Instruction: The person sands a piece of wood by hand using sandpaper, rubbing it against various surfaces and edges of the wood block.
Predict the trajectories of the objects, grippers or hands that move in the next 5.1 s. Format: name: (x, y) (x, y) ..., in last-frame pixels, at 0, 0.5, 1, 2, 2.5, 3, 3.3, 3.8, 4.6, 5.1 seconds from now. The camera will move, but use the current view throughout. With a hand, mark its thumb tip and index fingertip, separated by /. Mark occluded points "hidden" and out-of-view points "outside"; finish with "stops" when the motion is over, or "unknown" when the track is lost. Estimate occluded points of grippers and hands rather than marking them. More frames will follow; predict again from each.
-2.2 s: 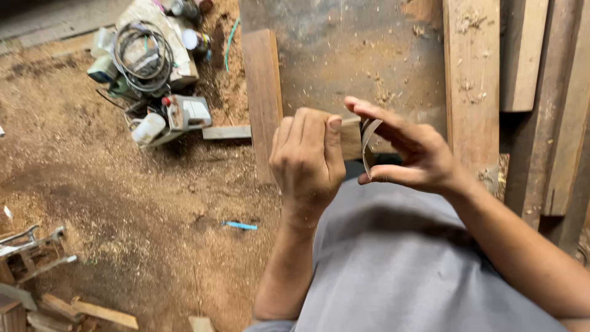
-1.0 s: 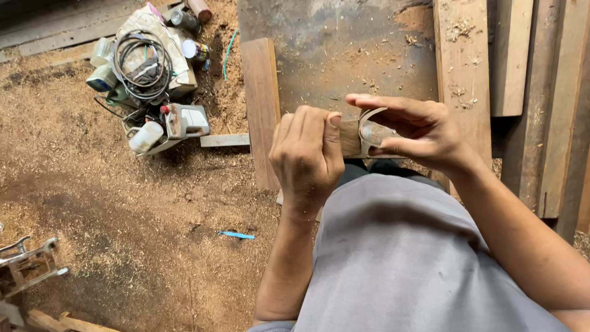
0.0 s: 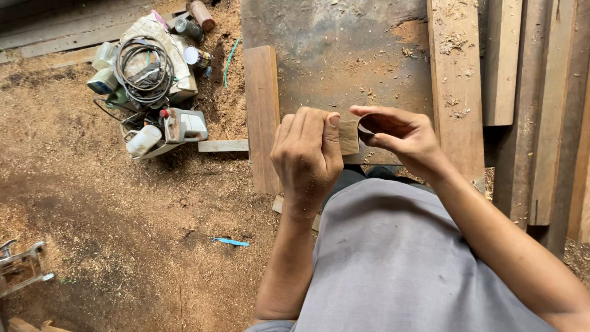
curled brown sandpaper: (368, 127) (363, 127) (354, 111) (315, 126) (320, 123) (319, 121) (317, 111) stops
pale grey-brown wooden plank: (348, 136) (338, 134) (328, 117) (291, 127) (294, 125) (297, 126) (297, 128) (295, 129) stops
left hand: (334, 110)/(331, 121) (330, 110)/(324, 118) (320, 100)/(316, 83) (285, 91)/(296, 86) (287, 91)/(298, 85) (288, 92)/(300, 86) (289, 95)/(300, 89) (284, 97)/(296, 91) stops
right hand: (370, 134)/(362, 106) (368, 145)/(363, 103) (357, 126)/(351, 103) (319, 119)/(310, 118) (323, 141)/(324, 121) (322, 145)/(322, 131) (324, 125)/(333, 86) (325, 121)/(319, 90) (323, 126)/(317, 93) (322, 127)/(313, 82)

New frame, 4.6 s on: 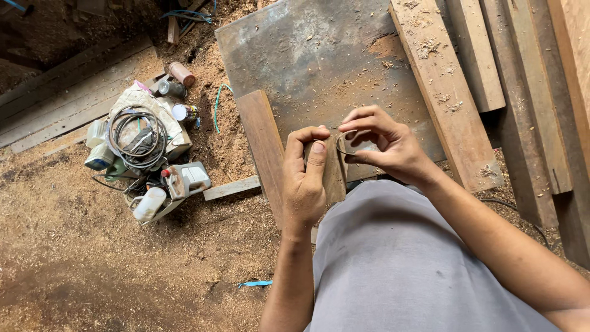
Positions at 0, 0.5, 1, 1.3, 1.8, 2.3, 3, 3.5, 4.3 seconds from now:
curled brown sandpaper: (346, 144) (344, 142) (344, 143) (345, 143) (346, 140) (348, 149) (352, 142) (353, 163) (353, 158)
pale grey-brown wooden plank: (334, 171) (334, 170) (334, 171) (334, 170) (334, 170) (333, 168) (334, 166) (334, 163) (325, 158)
left hand: (317, 143)/(325, 134) (318, 142)/(326, 133) (318, 143)/(326, 133) (317, 143)/(325, 134) (318, 141)/(326, 132) (317, 140)/(325, 132) (317, 139)/(326, 132) (317, 140)/(322, 129) (349, 181)/(294, 138)
right hand: (354, 157)/(343, 129) (353, 158)/(335, 119) (349, 159)/(338, 120) (350, 157)/(342, 128) (352, 152)/(341, 129) (359, 158)/(350, 140) (349, 150)/(344, 137) (362, 175)/(355, 154) (357, 169)/(351, 144)

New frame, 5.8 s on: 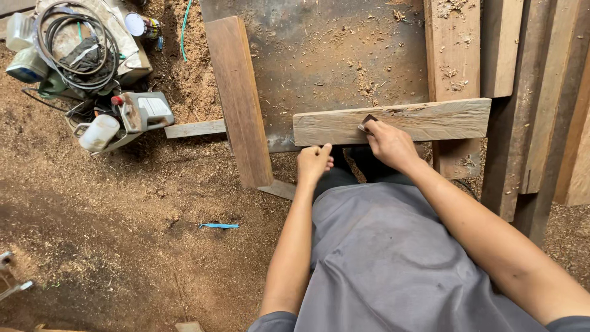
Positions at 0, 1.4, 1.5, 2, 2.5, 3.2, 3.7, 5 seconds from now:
curled brown sandpaper: (368, 122) (375, 111) (391, 112) (397, 110) (398, 123) (391, 122) (413, 116) (402, 132)
left hand: (329, 143)/(326, 152) (336, 150)/(337, 107) (337, 152)/(338, 107) (338, 151)/(339, 107) (340, 151)/(345, 108) (355, 150)/(359, 105) (352, 148)/(361, 105) (350, 146)/(360, 104)
right hand: (368, 135)/(366, 126) (370, 123)/(367, 121) (391, 120)/(389, 119) (389, 117)/(390, 118) (393, 134)/(395, 130) (400, 132)/(398, 129) (417, 125)/(417, 121) (405, 138)/(410, 138)

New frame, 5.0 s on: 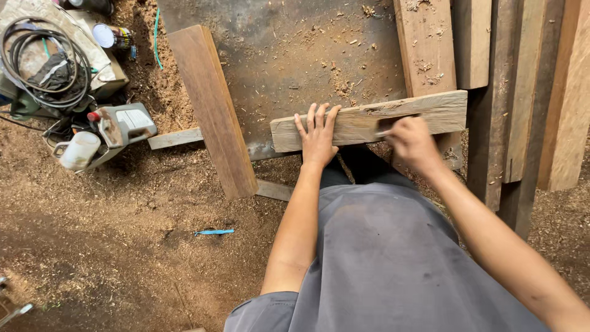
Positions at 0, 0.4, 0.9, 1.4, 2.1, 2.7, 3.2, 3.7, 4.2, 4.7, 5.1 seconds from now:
curled brown sandpaper: (386, 127) (363, 125) (366, 80) (387, 80) stops
pale grey-brown wooden plank: (370, 122) (370, 120) (372, 121) (366, 119) (224, 130) (208, 130) (261, 147) stops
thick tan plank with rough dark end: (427, 60) (427, 60) (427, 60) (427, 60) (427, 60) (427, 60) (427, 60) (427, 60) (427, 60) (581, 55) outside
left hand: (334, 149)/(338, 107) (334, 148)/(337, 106) (333, 148)/(337, 106) (330, 144)/(330, 105) (237, 165)/(196, 160) (234, 154)/(198, 161) (280, 162)/(259, 138) (475, 131)/(501, 90) (486, 156)/(526, 121) (486, 141)/(541, 114) (517, 117)/(544, 103)
right hand: (386, 138)/(391, 137) (360, 139)/(361, 135) (372, 86)/(369, 68) (391, 138)/(380, 97) (221, 113)/(194, 120) (215, 134)/(187, 132) (302, 157)/(282, 135) (488, 156)/(505, 127) (476, 166)/(546, 127) (505, 171)/(558, 120) (529, 170)/(558, 119)

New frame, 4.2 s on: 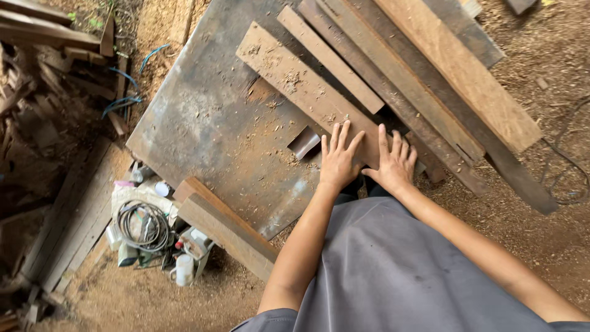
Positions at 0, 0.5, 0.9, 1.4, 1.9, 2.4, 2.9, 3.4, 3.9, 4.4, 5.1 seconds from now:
curled brown sandpaper: (303, 143) (303, 143) (303, 143) (303, 143) (303, 143) (303, 143) (303, 143) (286, 133) (360, 191) (376, 182) (264, 226)
thick tan plank with rough dark end: (318, 97) (329, 97) (332, 102) (317, 148) (338, 139) (344, 125) (353, 129) (354, 130) (363, 104) (287, 129) (289, 135)
left hand: (359, 166)/(362, 131) (346, 158)/(359, 126) (351, 133)/(360, 116) (325, 153)/(328, 139) (329, 149)/(326, 136) (317, 145)/(312, 126) (319, 147)/(315, 131) (325, 143)/(325, 131) (286, 173)/(262, 152) (253, 233)/(217, 205) (242, 255)/(205, 232)
right hand: (364, 173)/(383, 126) (370, 174)/(379, 122) (373, 170)/(372, 124) (370, 160)/(343, 136) (378, 136)/(353, 118) (373, 114)/(344, 104) (298, 132)/(283, 111) (278, 132)/(272, 130) (280, 188)/(277, 185) (325, 186)/(315, 178) (217, 301)/(177, 298)

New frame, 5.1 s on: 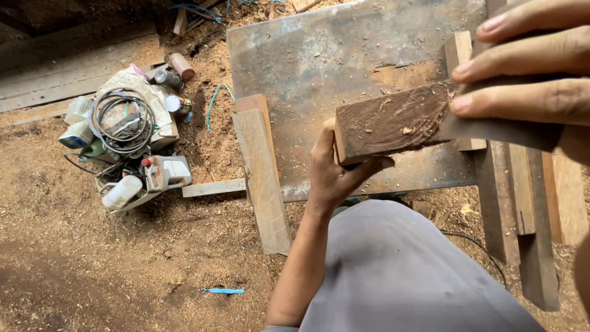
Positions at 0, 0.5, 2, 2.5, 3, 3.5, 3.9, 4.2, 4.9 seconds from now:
curled brown sandpaper: (498, 124) (533, 108) (384, 148) (391, 141) (393, 135) (385, 142) (418, 143) (370, 145) (384, 183)
thick tan plank with rough dark end: (392, 122) (391, 123) (359, 150) (362, 146) (367, 140) (370, 138) (382, 138) (357, 143) (372, 152)
left hand: (390, 163)/(357, 123) (410, 177)/(371, 104) (330, 168)/(296, 141) (327, 164)/(293, 135) (330, 156)/(296, 129) (341, 152)/(307, 123) (368, 204)/(306, 135) (358, 160)/(299, 135) (370, 191)/(331, 159)
right hand: (477, 144)/(446, 113) (507, 99)/(521, 86) (382, 166)/(379, 154) (385, 162)/(383, 144) (386, 154)/(383, 136) (383, 168)/(379, 148) (422, 141)/(408, 133) (387, 154)/(374, 145) (390, 168)/(382, 161)

